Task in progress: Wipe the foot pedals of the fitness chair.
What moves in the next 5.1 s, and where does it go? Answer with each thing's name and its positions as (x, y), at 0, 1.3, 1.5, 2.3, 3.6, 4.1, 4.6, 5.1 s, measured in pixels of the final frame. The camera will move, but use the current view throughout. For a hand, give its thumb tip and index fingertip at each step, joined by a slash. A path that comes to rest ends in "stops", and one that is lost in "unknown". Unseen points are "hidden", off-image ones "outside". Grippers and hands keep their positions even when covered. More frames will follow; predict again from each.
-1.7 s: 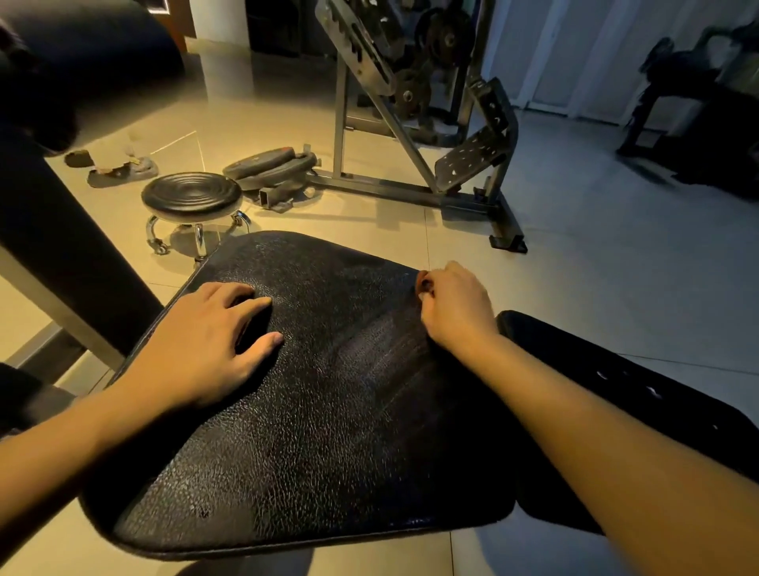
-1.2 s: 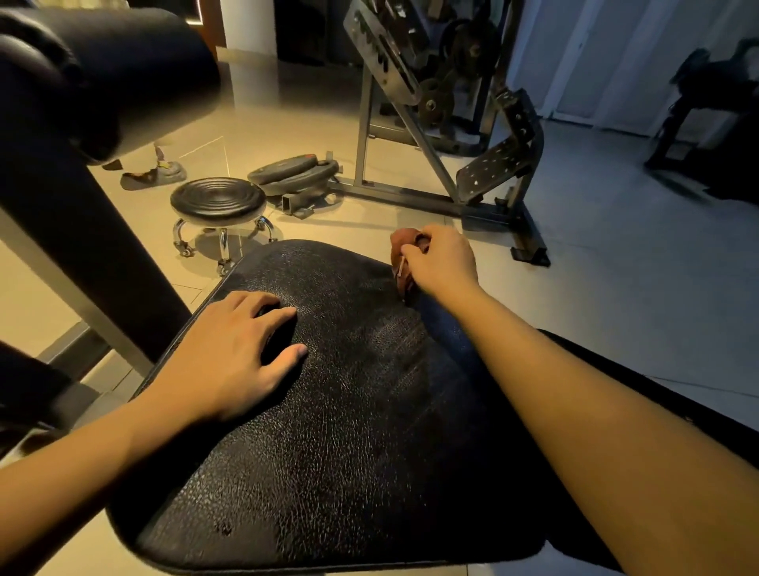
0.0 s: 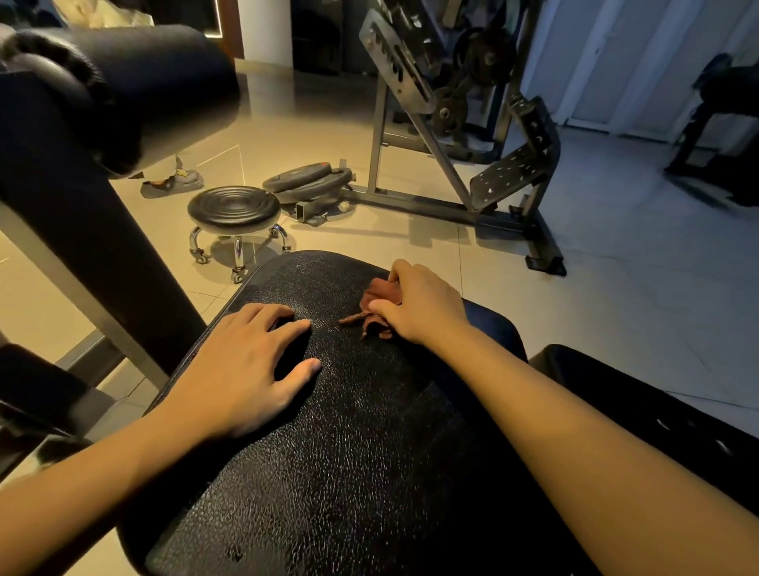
reddish-brown cleaning cloth: (377, 304) (465, 311) (510, 339) (496, 519) outside outside outside outside
left hand: (321, 356)/(312, 321) (320, 355)/(310, 320) (319, 355)/(307, 321) (391, 440)/(391, 379) outside outside outside/(626, 548) outside/(605, 541)
right hand: (369, 299)/(390, 284) (469, 302)/(470, 300) (515, 329)/(520, 336) (508, 507)/(508, 494) outside outside outside outside

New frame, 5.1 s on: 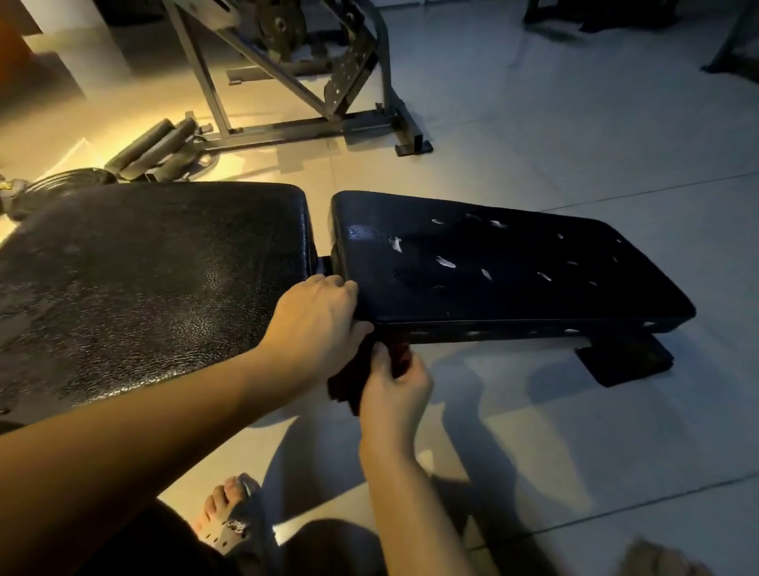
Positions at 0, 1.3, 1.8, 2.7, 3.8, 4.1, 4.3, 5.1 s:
reddish-brown cleaning cloth: (362, 374) (413, 362) (453, 357) (466, 357) (450, 360) (419, 367) (464, 359) (407, 365)
left hand: (374, 316)/(351, 304) (378, 315)/(357, 303) (378, 311)/(361, 301) (379, 310)/(363, 297) (379, 311)/(361, 298) (378, 312)/(359, 301) (378, 312)/(359, 301) (379, 310)/(359, 291)
right hand: (386, 340)/(391, 337) (431, 337)/(436, 337) (473, 330)/(474, 330) (484, 330)/(490, 333) (459, 338)/(465, 335) (429, 342)/(432, 338) (479, 336)/(484, 335) (416, 343)/(420, 335)

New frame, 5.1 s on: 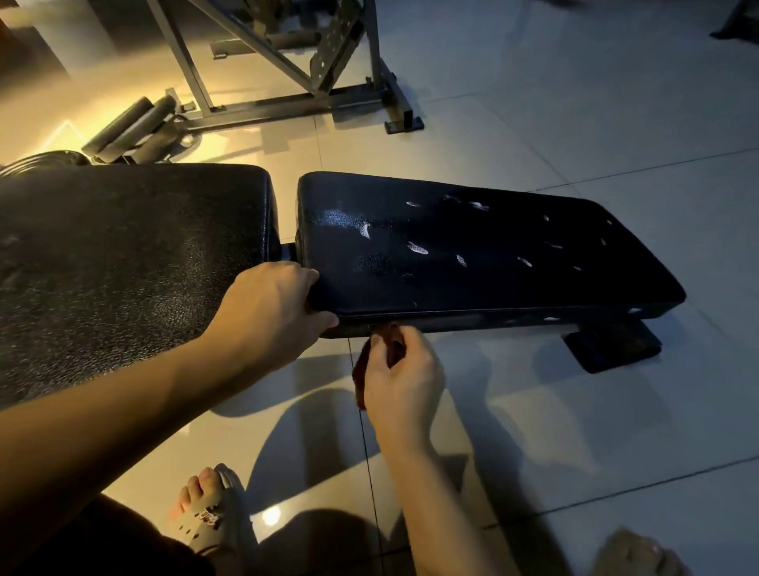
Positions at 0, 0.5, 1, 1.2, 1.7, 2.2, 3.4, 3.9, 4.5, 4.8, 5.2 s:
reddish-brown cleaning cloth: (371, 360) (377, 358) (495, 349) (421, 336) (446, 342) (433, 344) (328, 371) (372, 357) (353, 369) (419, 342) (340, 360)
right hand: (382, 336)/(386, 327) (384, 334)/(388, 328) (511, 333)/(527, 337) (430, 318)/(450, 320) (466, 327)/(480, 331) (456, 327)/(466, 332) (362, 340)/(356, 335) (400, 331)/(393, 332) (378, 348)/(375, 350) (432, 336)/(430, 335) (361, 347)/(359, 349)

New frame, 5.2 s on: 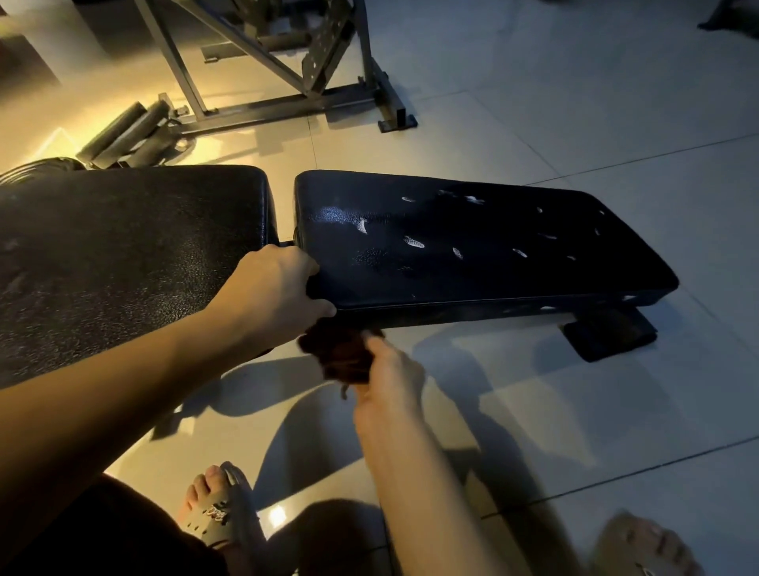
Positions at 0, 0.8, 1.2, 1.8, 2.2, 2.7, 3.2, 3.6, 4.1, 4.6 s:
reddish-brown cleaning cloth: (340, 354) (513, 335) (491, 353) (535, 330) (532, 330) (515, 330) (504, 339) (525, 332) (553, 325) (565, 322)
left hand: (338, 297)/(317, 270) (458, 301)/(450, 267) (493, 298)/(495, 276) (506, 303)/(512, 272) (518, 299)/(512, 279) (520, 293)/(514, 278) (514, 297)/(510, 282) (521, 298)/(510, 278) stops
right hand: (361, 341)/(359, 342) (544, 324)/(543, 323) (510, 327)/(509, 325) (558, 312)/(557, 308) (547, 308)/(549, 304) (529, 307)/(534, 304) (520, 313)/(525, 309) (540, 308)/(548, 305) (575, 307)/(571, 308) (584, 302)/(584, 303)

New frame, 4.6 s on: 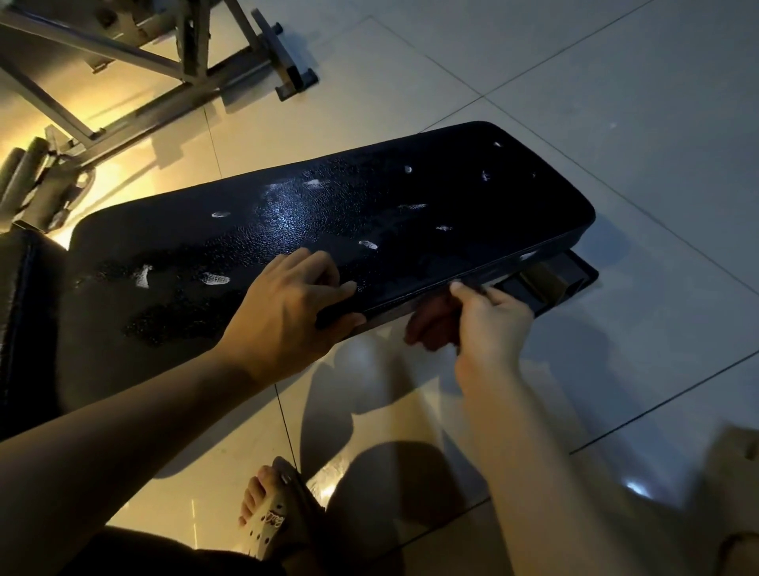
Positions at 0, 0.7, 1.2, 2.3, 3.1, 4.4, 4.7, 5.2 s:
reddish-brown cleaning cloth: (435, 321) (349, 366) (374, 357) (388, 336) (422, 307) (385, 337) (378, 341) (375, 346)
left hand: (360, 311)/(348, 292) (362, 308)/(353, 291) (362, 311)/(353, 291) (364, 311)/(355, 287) (364, 309)/(357, 288) (344, 296)/(360, 283) (345, 296)/(359, 283) (352, 296)/(358, 282)
right hand: (455, 287)/(452, 292) (379, 328)/(377, 325) (399, 317)/(400, 315) (415, 305)/(429, 306) (426, 305)/(453, 295) (395, 325)/(407, 322) (396, 307)/(422, 308) (412, 309)/(409, 314)

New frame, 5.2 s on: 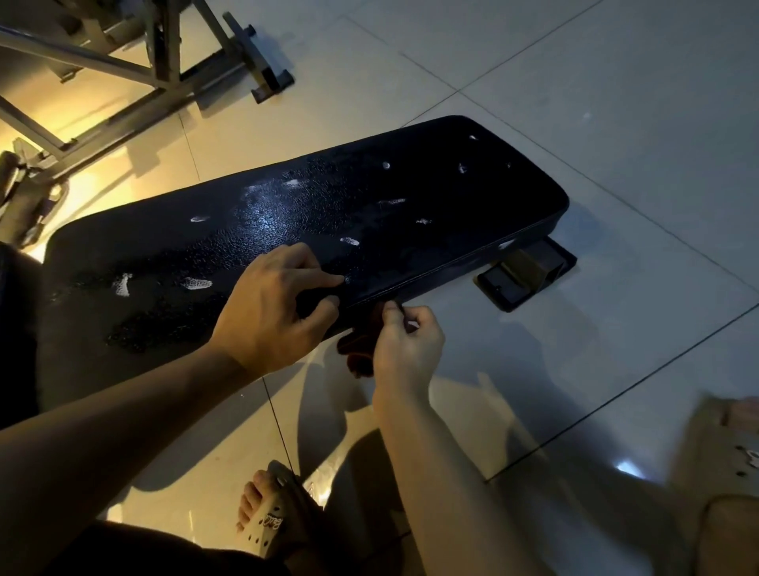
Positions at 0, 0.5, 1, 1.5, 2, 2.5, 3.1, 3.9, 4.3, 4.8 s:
reddish-brown cleaning cloth: (363, 341) (389, 338) (391, 337) (393, 345) (362, 338) (435, 303) (496, 269) (469, 280) (463, 281) (485, 276)
left hand: (336, 291)/(342, 278) (342, 292)/(342, 280) (343, 293)/(343, 281) (342, 292)/(342, 280) (341, 293)/(340, 280) (400, 285)/(399, 256) (433, 274)/(436, 249) (434, 276)/(435, 251) (431, 275)/(436, 250) (437, 268)/(437, 248)
right hand: (397, 302)/(394, 307) (412, 296)/(408, 301) (413, 296)/(407, 299) (410, 303)/(403, 308) (384, 304)/(388, 303) (464, 274)/(466, 268) (523, 244)/(528, 240) (486, 257)/(492, 245) (478, 257)/(479, 251) (509, 247)/(507, 245)

